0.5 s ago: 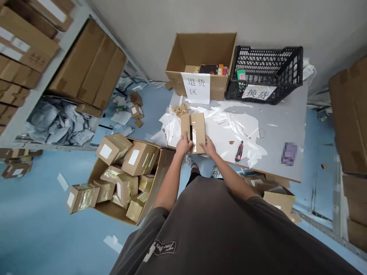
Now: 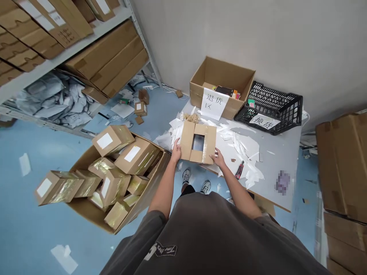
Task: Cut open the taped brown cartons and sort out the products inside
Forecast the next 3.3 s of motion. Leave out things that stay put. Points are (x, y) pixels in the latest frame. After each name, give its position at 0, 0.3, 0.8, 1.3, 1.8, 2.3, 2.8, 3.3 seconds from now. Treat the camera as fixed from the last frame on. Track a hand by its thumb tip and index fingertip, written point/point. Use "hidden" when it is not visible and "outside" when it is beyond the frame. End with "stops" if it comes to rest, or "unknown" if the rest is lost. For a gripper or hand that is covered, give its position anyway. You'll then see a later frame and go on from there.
blue picture book: (198, 143) (198, 143) (198, 143) (198, 143) (198, 143) (198, 143) (191, 144) (189, 146)
left hand: (183, 144)/(180, 138) (188, 152)/(191, 143) (200, 149)/(200, 152) (191, 168)/(195, 158) (192, 167)/(191, 163) (191, 166)/(191, 163) (184, 162)/(184, 161) (182, 161)/(182, 160)
right hand: (209, 154)/(213, 148) (208, 155)/(213, 147) (217, 150)/(219, 145) (210, 151)/(211, 156) (204, 147)/(204, 140) (205, 133)/(204, 121) (190, 149)/(195, 137) (191, 146)/(193, 137)

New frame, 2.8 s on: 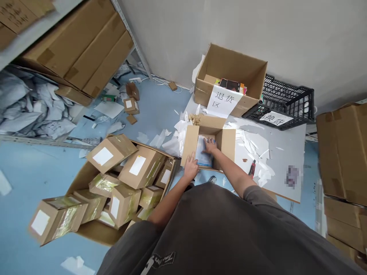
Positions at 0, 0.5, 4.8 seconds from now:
blue picture book: (205, 151) (202, 152) (286, 167)
translucent plastic wrapper: (205, 151) (202, 151) (238, 169)
left hand: (199, 171)/(198, 169) (196, 169)/(196, 168) (248, 163)/(243, 149)
right hand: (201, 153)/(204, 139) (200, 150)/(200, 140) (268, 170)/(267, 158)

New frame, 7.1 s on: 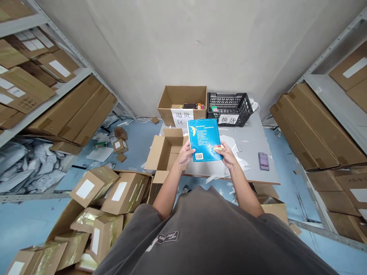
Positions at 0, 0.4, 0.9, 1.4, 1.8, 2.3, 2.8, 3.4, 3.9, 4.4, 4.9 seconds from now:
brown carton with wide flaps: (167, 154) (167, 154) (167, 154) (167, 154) (167, 154) (167, 154) (167, 154) (167, 154) (167, 154) (178, 151) (199, 145)
blue picture book: (205, 140) (207, 129) (202, 130) (198, 113) (194, 106) stops
translucent plastic wrapper: (218, 170) (218, 170) (218, 170) (218, 170) (218, 170) (218, 170) (227, 164) (223, 158) (176, 151) (172, 162) (172, 162)
left hand: (196, 150)/(196, 137) (218, 148)/(207, 131) (201, 138)/(196, 123) (189, 107)/(184, 98) (182, 95)/(176, 91) (196, 110)/(192, 104) (218, 170)/(217, 161) (213, 157)/(216, 155) (167, 163)/(164, 151) (168, 175)/(169, 173) (190, 173)/(190, 173)
right hand: (215, 150)/(217, 143) (210, 148)/(210, 139) (220, 137)/(219, 133) (206, 109)/(208, 108) (201, 98)/(205, 99) (215, 119)/(216, 119) (234, 166)/(237, 161) (229, 154)/(229, 155) (174, 146)/(175, 145) (179, 179)/(180, 169) (206, 175)/(206, 173)

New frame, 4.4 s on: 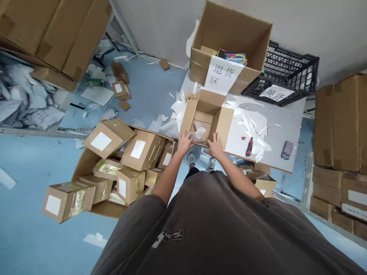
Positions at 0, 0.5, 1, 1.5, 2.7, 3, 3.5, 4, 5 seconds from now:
brown carton with wide flaps: (206, 121) (231, 118) (305, 198) (278, 211) stops
small taped carton with white label: (130, 186) (130, 186) (130, 186) (130, 186) (130, 186) (131, 185) (134, 182) (150, 165) (225, 133)
left hand: (193, 145)/(194, 143) (228, 154)/(227, 154) (312, 222)/(309, 220) (310, 211)/(323, 209) (140, 201)/(117, 194) (141, 195)/(124, 182) (143, 195)/(126, 183) (156, 181)/(141, 164) (216, 147)/(216, 135)
right hand: (204, 151)/(205, 141) (240, 157)/(241, 156) (313, 235)/(313, 236) (331, 239)/(344, 241) (143, 189)/(119, 185) (142, 186)/(123, 181) (148, 180)/(130, 176) (169, 168)/(147, 156) (222, 144)/(232, 131)

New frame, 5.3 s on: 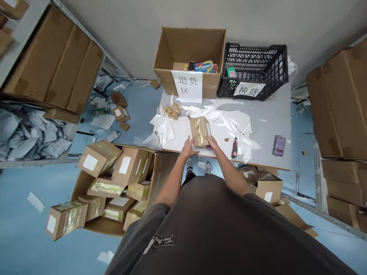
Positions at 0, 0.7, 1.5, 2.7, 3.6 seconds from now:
left hand: (198, 152)/(194, 136) (199, 150)/(198, 135) (200, 145)/(196, 131) (199, 133)/(196, 126) (198, 136)/(195, 126)
right hand: (204, 138)/(207, 135) (200, 150)/(202, 136) (209, 147)/(211, 134) (210, 135)/(210, 127) (208, 136)/(210, 126)

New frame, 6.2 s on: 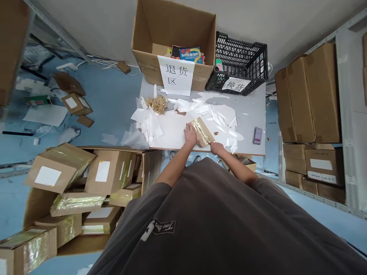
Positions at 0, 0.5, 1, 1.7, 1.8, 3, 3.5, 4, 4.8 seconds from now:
red and black utility knife: (212, 145) (221, 144) (214, 134) (216, 144) (218, 146) (212, 141) (211, 138) (218, 135) (210, 135)
small taped carton with white label: (201, 132) (201, 132) (195, 133) (191, 136) (191, 136) (191, 135) (191, 135) (191, 135) (195, 135)
left hand: (202, 141)/(194, 124) (200, 142)/(193, 125) (199, 143)/(200, 133) (194, 146)/(197, 136) (194, 146)/(197, 137) (197, 135)/(197, 127) (197, 137)/(197, 127) (197, 136)/(196, 127) (190, 145)/(197, 140)
right hand: (212, 150)/(211, 147) (214, 144)/(217, 144) (204, 136)/(208, 132) (207, 140)/(208, 143) (206, 142)/(209, 145) (208, 141)/(208, 140) (209, 139)/(209, 138) (214, 137)/(215, 136) (200, 136)/(206, 132)

